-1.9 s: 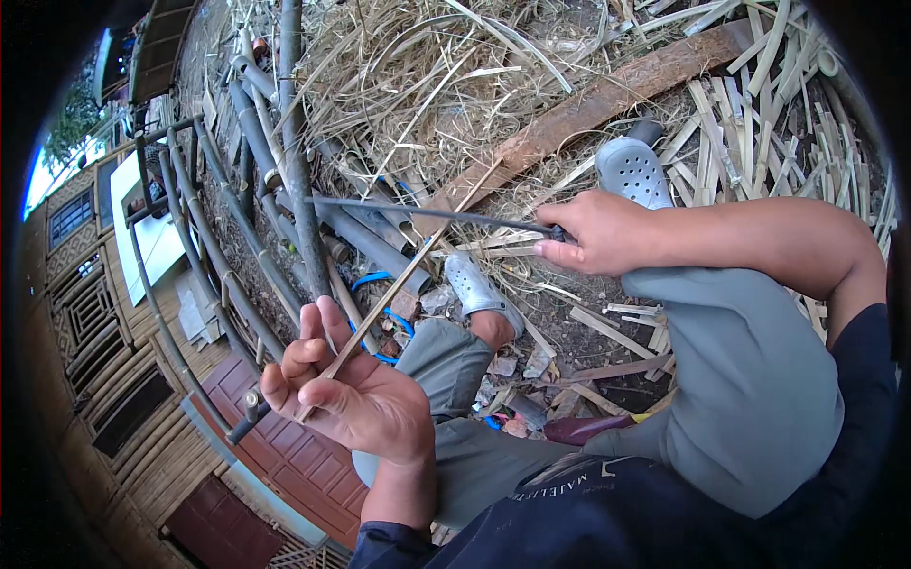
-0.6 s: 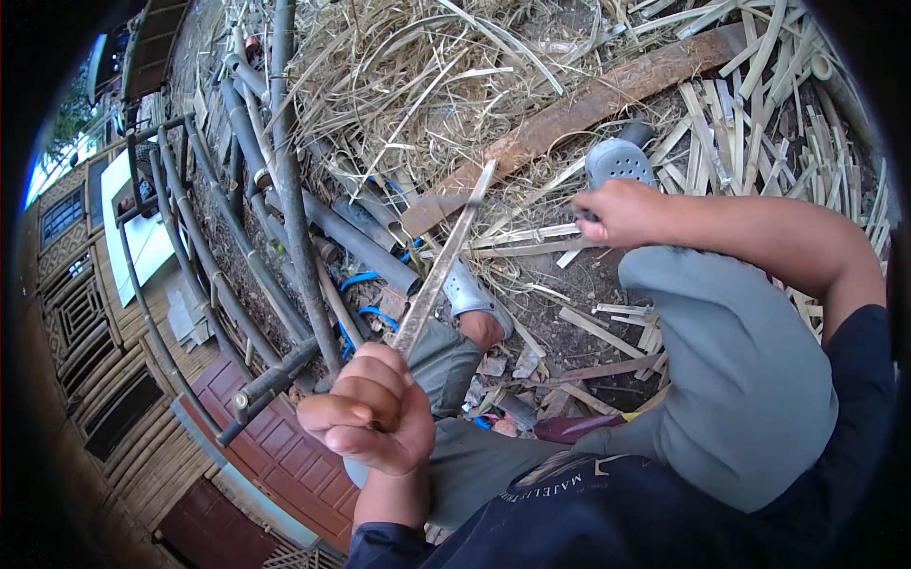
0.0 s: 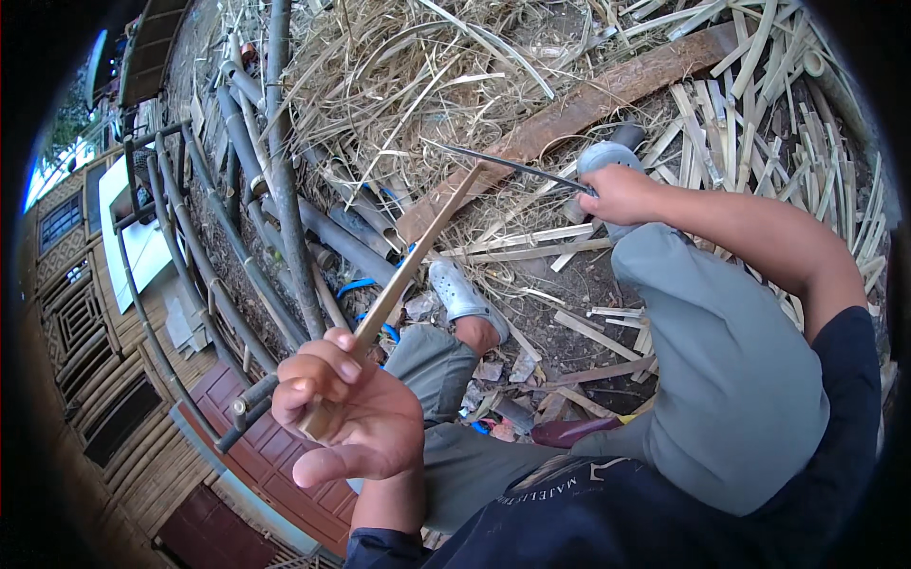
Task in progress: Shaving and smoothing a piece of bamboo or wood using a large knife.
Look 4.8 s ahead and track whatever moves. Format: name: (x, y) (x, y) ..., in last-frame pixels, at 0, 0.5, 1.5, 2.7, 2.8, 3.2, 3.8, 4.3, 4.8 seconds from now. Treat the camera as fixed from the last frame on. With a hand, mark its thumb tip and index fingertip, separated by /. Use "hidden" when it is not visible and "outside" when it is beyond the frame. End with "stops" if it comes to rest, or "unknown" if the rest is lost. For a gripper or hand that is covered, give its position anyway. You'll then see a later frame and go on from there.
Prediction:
large dark-bladed knife: (534, 171) (494, 203) (483, 160) (507, 180) (485, 187) (522, 172) (498, 184) (464, 148) (513, 107)
flat bamboo strip: (406, 272) (403, 275) (370, 278) (393, 274) (377, 276) (377, 270) (368, 276) stops
left hand: (299, 478)/(314, 385) (304, 478)/(334, 408) (250, 407)/(295, 397) (287, 428)/(332, 405) (267, 421)/(316, 402) (251, 407)/(298, 395) (251, 401)/(296, 392) (260, 423)/(276, 375) (259, 421)/(275, 371)
right hand: (583, 197)/(588, 189) (573, 233)/(581, 225) (593, 200)/(605, 196) (572, 200)/(581, 197) (560, 207)/(564, 199) (557, 196)/(570, 196) (551, 212)/(558, 202) (529, 194)/(535, 191) (544, 159)/(552, 171)

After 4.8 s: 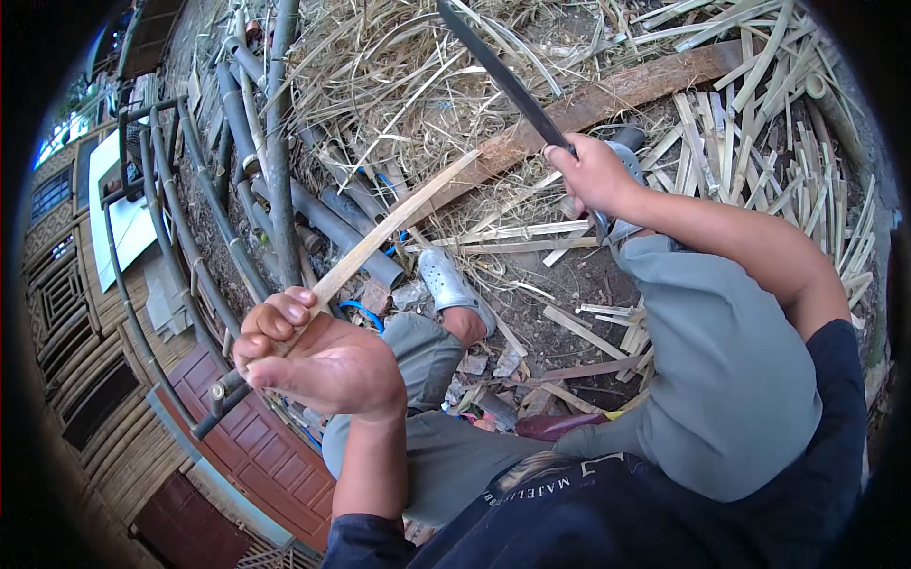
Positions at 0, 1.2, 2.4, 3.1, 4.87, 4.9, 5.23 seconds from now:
large dark-bladed knife: (524, 100) (465, 201) (538, 168) (540, 168) (515, 203) (512, 200) (498, 192)
flat bamboo strip: (369, 245) (382, 249) (389, 250) (351, 263) (213, 207) (213, 207) (305, 272)
left hand: (249, 396)/(269, 342) (319, 344)/(293, 320) (347, 383)/(324, 348) (297, 341)/(279, 314) (215, 222)/(226, 193) (216, 222)/(229, 194) (211, 224)/(243, 224)
right hand: (550, 152)/(556, 165) (558, 221)/(571, 209) (589, 198)/(590, 194) (587, 198)/(591, 189) (525, 239)/(539, 239) (523, 240)/(537, 240) (509, 240)/(528, 234)

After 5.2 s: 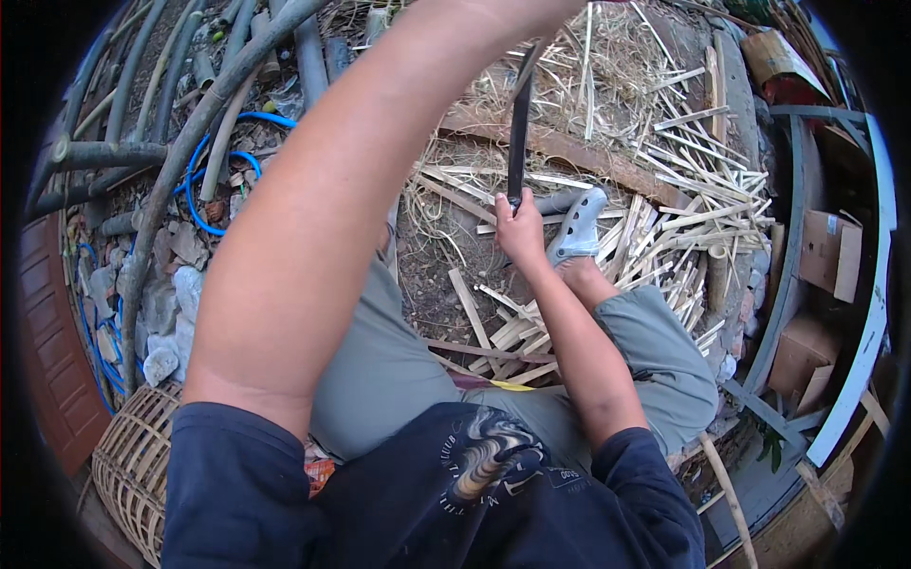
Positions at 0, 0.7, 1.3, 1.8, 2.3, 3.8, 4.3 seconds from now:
large dark-bladed knife: (517, 154) (507, 153) (513, 153) (501, 156) (503, 140) (750, 195) (751, 204)
flat bamboo strip: (532, 60) (515, 65) (555, 49) (549, 49) (542, 50) (740, 233) (719, 208)
left hand: outside/(596, 8) outside/(583, 1) outside (586, 6)/outside (588, 8)/outside (640, 389)/(657, 340) (597, 214)/(634, 209)
right hand: (496, 190)/(507, 198) (489, 189)/(496, 198) (496, 200)/(503, 210) (481, 209)/(489, 213) (473, 202)/(481, 209) (743, 193)/(729, 185) (697, 232)/(700, 219)

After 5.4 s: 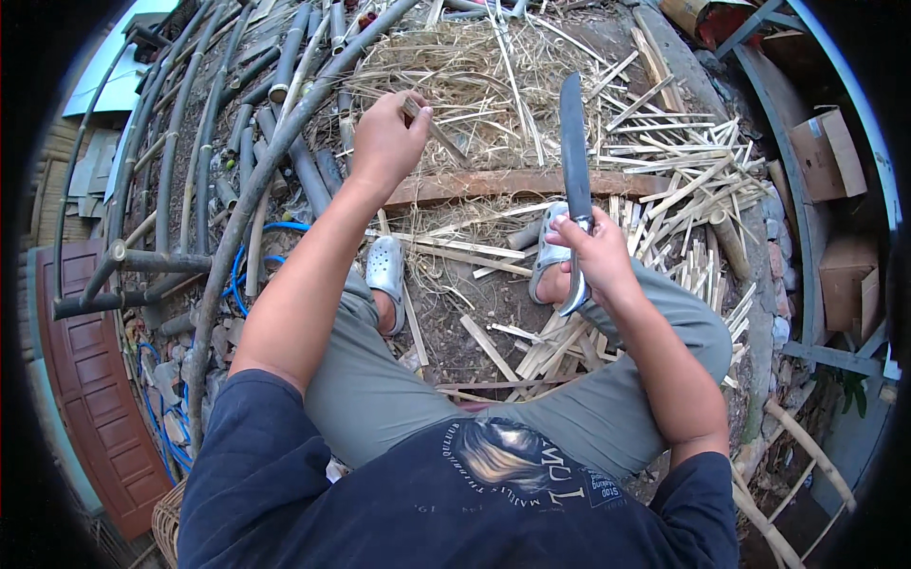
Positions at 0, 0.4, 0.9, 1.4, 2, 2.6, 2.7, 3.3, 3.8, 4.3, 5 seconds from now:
large dark-bladed knife: (575, 178) (559, 181) (518, 179) (491, 195) (496, 201) (491, 210) (503, 203) (511, 198) (504, 216) (513, 185) (514, 195)
flat bamboo strip: (437, 132) (448, 138) (449, 139) (451, 127) (451, 114) (440, 125) (442, 130) (452, 128) stops
left hand: (430, 105)/(420, 99) (431, 104)/(422, 100) (441, 103)/(431, 98) (454, 98)/(443, 93) (458, 90)/(447, 86) (444, 87)/(434, 86) (438, 88)/(429, 87) (452, 83)/(437, 81) (455, 86)/(441, 84) stops
right hand: (558, 215)/(563, 214) (548, 222)/(549, 222) (524, 232)/(534, 236) (499, 243)/(513, 246) (510, 242)/(524, 247) (508, 242)/(519, 245) (513, 243)/(524, 249) (520, 239)/(531, 242) (517, 255)/(531, 258) (521, 245)/(536, 248) (525, 244)/(538, 245)

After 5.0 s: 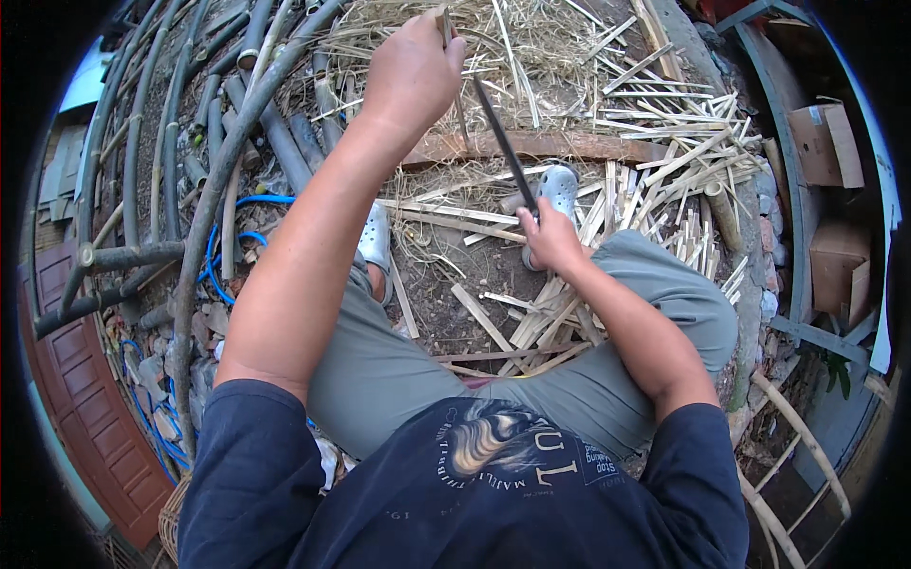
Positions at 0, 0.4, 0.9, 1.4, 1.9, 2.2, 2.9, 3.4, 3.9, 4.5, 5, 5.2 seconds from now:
large dark-bladed knife: (510, 158) (505, 152) (510, 166) (503, 191) (500, 189) (512, 150) (498, 172) (499, 189) (508, 145) (518, 118) (499, 192) (516, 125)
left hand: (463, 37)/(442, 36) (458, 39)/(440, 37) (464, 39)/(448, 36) (457, 37)/(438, 37) (456, 37)/(438, 36) (454, 42)/(436, 41) (447, 57)/(430, 54) (459, 60)/(441, 56) (454, 56)/(439, 49) (443, 50)/(430, 47) stops
right hand: (522, 211)/(535, 211) (515, 207)/(530, 206) (515, 207)/(529, 212) (511, 205)/(514, 212) (506, 222)/(516, 213) (508, 211)/(520, 203) (508, 215)/(522, 213) (509, 219)/(520, 218) (508, 206)/(522, 198) (508, 187)/(523, 179) (507, 200)/(502, 214) (507, 182)/(518, 179)

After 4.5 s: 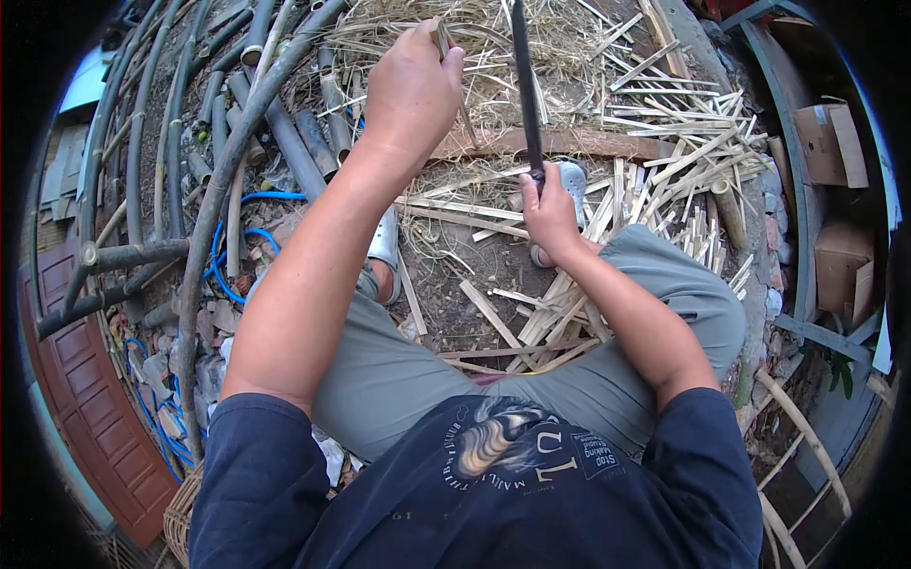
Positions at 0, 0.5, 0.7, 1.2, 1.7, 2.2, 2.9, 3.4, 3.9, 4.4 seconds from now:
large dark-bladed knife: (530, 114) (510, 188) (528, 122) (501, 186) (506, 199) (528, 132) (501, 191) (513, 165) (521, 176) (532, 149)
flat bamboo strip: (458, 91) (460, 91) (458, 92) (454, 94) (463, 100) (453, 94) (421, 90) (454, 90) (465, 87) (463, 83)
left hand: (460, 44)/(446, 42) (460, 50)/(442, 48) (462, 46)/(443, 44) (454, 52)/(438, 51) (460, 53)/(444, 51) (451, 49)/(432, 47) (403, 52)/(388, 35) (438, 47)/(420, 44) (457, 39)/(435, 36) (461, 37)/(437, 36)
right hand: (520, 183)/(534, 175) (517, 196)/(512, 210) (518, 178)/(529, 175) (501, 211)/(505, 216) (508, 232)/(521, 228) (510, 196)/(525, 192) (501, 221)/(506, 221) (516, 210)/(529, 199) (521, 227)/(531, 224) (529, 222)/(542, 218)

